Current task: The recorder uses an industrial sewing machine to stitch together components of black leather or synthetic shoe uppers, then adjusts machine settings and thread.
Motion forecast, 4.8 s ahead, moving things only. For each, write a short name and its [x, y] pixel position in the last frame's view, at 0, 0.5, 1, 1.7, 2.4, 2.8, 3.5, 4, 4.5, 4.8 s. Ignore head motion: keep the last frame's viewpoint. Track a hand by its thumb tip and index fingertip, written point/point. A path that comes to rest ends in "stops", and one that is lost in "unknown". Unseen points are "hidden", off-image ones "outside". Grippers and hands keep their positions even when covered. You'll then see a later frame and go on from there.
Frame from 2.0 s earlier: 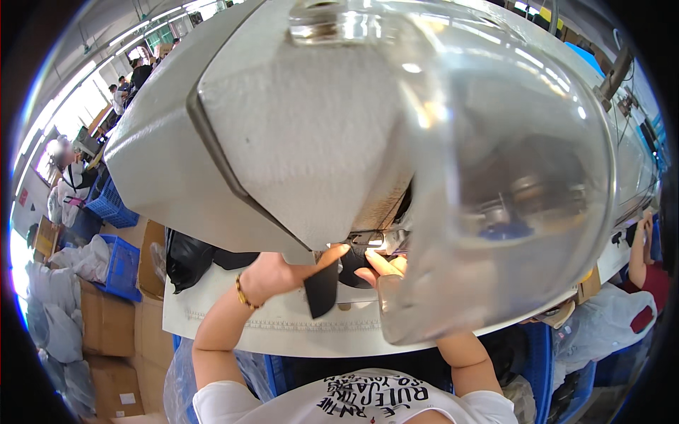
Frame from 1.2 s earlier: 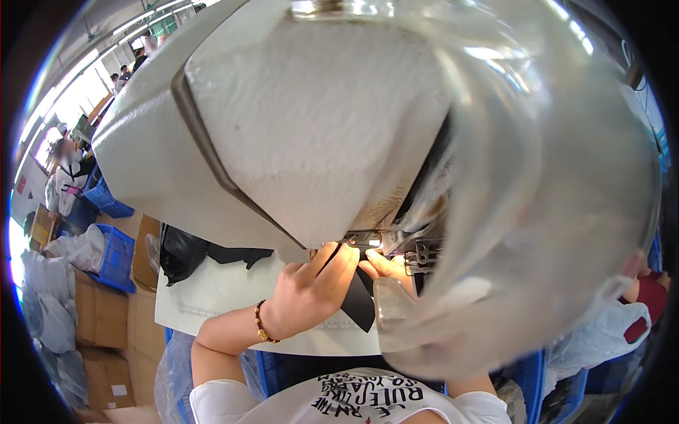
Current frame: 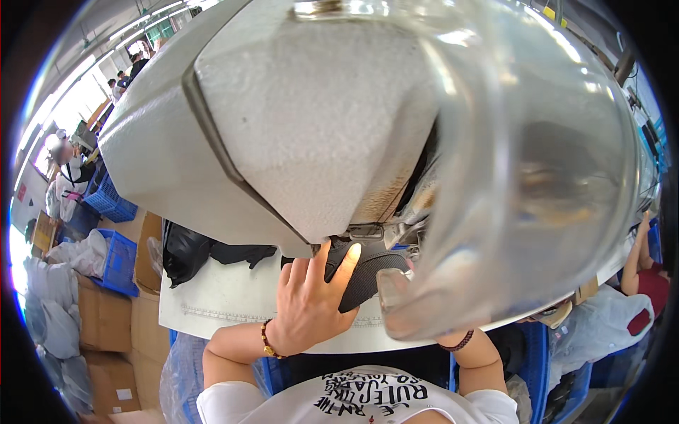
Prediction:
black shoe upper: [363, 273] [367, 273] [352, 260] [340, 267] [331, 273] [317, 274] [356, 269] [382, 266] [371, 262] [363, 270]
left hand: [347, 298]/[355, 250] [366, 296]/[360, 253] [332, 286]/[340, 246] [349, 289]/[354, 276] [398, 275]/[388, 266] [375, 280]/[373, 275] [367, 280]/[371, 256] [358, 276]/[368, 262] [343, 271]/[360, 256] [337, 277]/[354, 264]
right hand: [395, 283]/[393, 272] [402, 250]/[397, 236] [403, 244]/[396, 228] [393, 255]/[390, 239] [404, 249]/[402, 234] [402, 250]/[400, 234] [398, 275]/[394, 262] [405, 270]/[400, 260] [403, 264]/[399, 258] [383, 284]/[382, 284]

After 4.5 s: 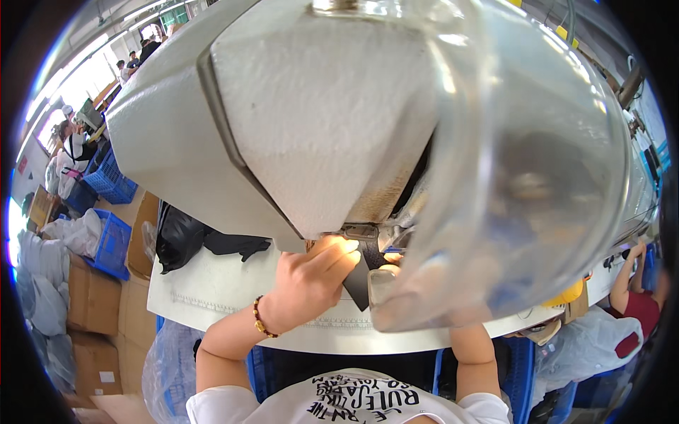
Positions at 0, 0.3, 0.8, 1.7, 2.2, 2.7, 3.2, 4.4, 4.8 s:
black shoe upper: [363, 265] [355, 272] [357, 270] [359, 273] [361, 275] [363, 273] [365, 279] hidden hidden
left hand: [334, 271]/[353, 258] [329, 277]/[346, 265] [324, 266]/[341, 256] [319, 286]/[332, 277] [319, 289]/[334, 283] [322, 279]/[338, 272] [318, 266]/[334, 256] [323, 261]/[337, 248] [329, 267]/[341, 249]
right hand: [395, 269]/[392, 263] [374, 287]/[372, 287] [378, 286]/[381, 279] [387, 285]/[384, 279] [390, 289]/[387, 284] [388, 281]/[389, 270] [389, 271]/[390, 257] [376, 286]/[379, 267] [383, 273]/[381, 249]

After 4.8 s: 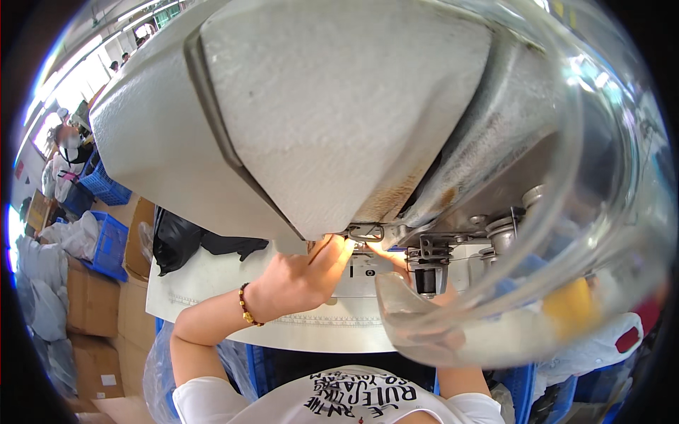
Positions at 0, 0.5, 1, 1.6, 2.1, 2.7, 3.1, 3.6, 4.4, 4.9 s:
black shoe upper: hidden hidden hidden [388, 334] [305, 315] [274, 341] [273, 353] [155, 239] [179, 218] [179, 218]
curved metal bobbin cover: hidden hidden [325, 241] [325, 241] [325, 241] [325, 241] [325, 241] [325, 241] [325, 241] [306, 245]
left hand: [328, 266]/[341, 247] [332, 261]/[343, 241] [363, 311]/[372, 302] [322, 305]/[385, 303] [242, 316]/[286, 286] [273, 351]/[270, 303] [289, 358]/[281, 311] [113, 286]/[117, 259] [208, 252]/[194, 237] [334, 256]/[320, 228]
right hand: [384, 271]/[381, 246] [393, 258]/[393, 246] [456, 233]/[452, 228] [451, 348]/[449, 351] [383, 305]/[375, 297] [352, 316]/[343, 303] [300, 323]/[318, 341] [362, 305]/[359, 282] [370, 252]/[385, 222] [404, 250]/[411, 217]

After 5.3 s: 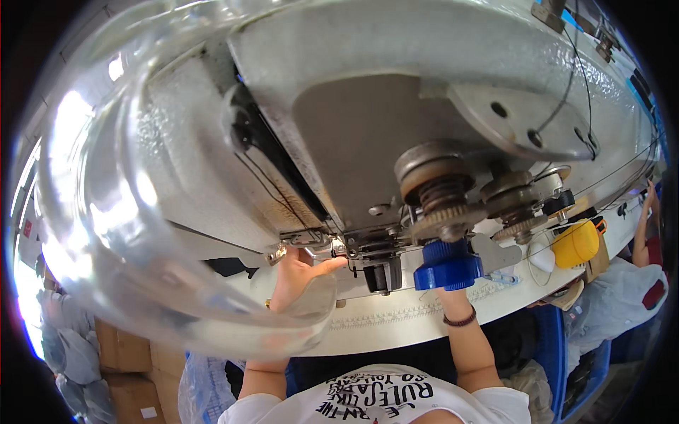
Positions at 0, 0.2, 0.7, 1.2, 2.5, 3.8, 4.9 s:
light blue thread snips: [501, 279] [501, 279] [472, 283] [396, 231] [297, 281] [376, 281] hidden
length of black thread: hidden hidden hidden hidden hidden [331, 300] [414, 266]
left hand: [332, 263]/[315, 230] [289, 263]/[268, 226] [250, 256]/[244, 229] [256, 268]/[252, 256] [268, 285]/[251, 267] [320, 352]/[318, 353] [398, 318]/[414, 310]
right hand: [424, 253]/[432, 219] [466, 293]/[470, 270] [475, 291]/[472, 279] [419, 237]/[410, 221] [314, 296]/[295, 279] [344, 274]/[336, 278] [555, 357]/[559, 356]

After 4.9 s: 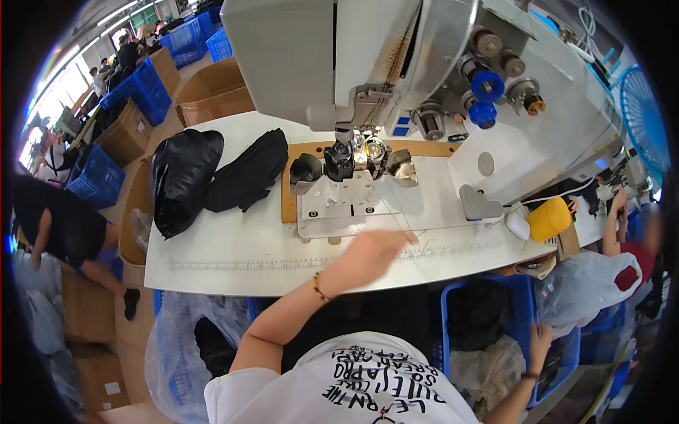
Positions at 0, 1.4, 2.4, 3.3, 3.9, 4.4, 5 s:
light blue thread snips: hidden [354, 162] hidden hidden [604, 314] [507, 313] [520, 309]
length of black thread: [403, 217] hidden [432, 236] [469, 267] [504, 298] [514, 286] [498, 291]
left hand: [396, 249]/[411, 242] [417, 342]/[417, 339] [460, 330]/[476, 324] [474, 296]/[492, 243] [480, 298]/[485, 301] [521, 223]/[533, 233] [488, 287]/[488, 292]
right hand: [532, 325]/[536, 325] [343, 167]/[339, 187] [519, 244]/[512, 241] [583, 394]/[591, 383] [625, 280]/[615, 302] [493, 309]/[478, 310] [516, 295]/[504, 289]

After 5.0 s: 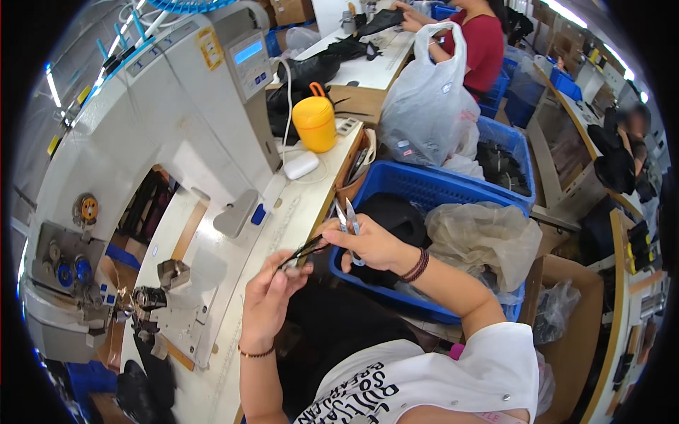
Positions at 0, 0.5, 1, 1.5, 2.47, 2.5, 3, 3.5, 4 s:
light blue thread snips: [350, 228] [344, 258] [371, 247] [398, 173] [375, 174] [361, 173] [188, 289] [156, 286] [168, 280]
length of black thread: [302, 253] [317, 237] [342, 252] hidden hidden hidden hidden hidden hidden
left hand: [280, 271]/[296, 265] [314, 250]/[329, 241] [343, 266]/[350, 256] [283, 275]/[280, 264] [287, 323]/[286, 314] [282, 326]/[280, 318] [257, 342]/[257, 336] [281, 345]/[279, 334] [282, 344]/[280, 334]
right hand: [324, 231]/[314, 238] [316, 279]/[316, 223] [357, 255]/[343, 249] [390, 178]/[390, 184] [360, 179]/[369, 183] [344, 183]/[354, 185] [182, 309]/[196, 297] [156, 292]/[174, 285] [164, 291]/[168, 280]

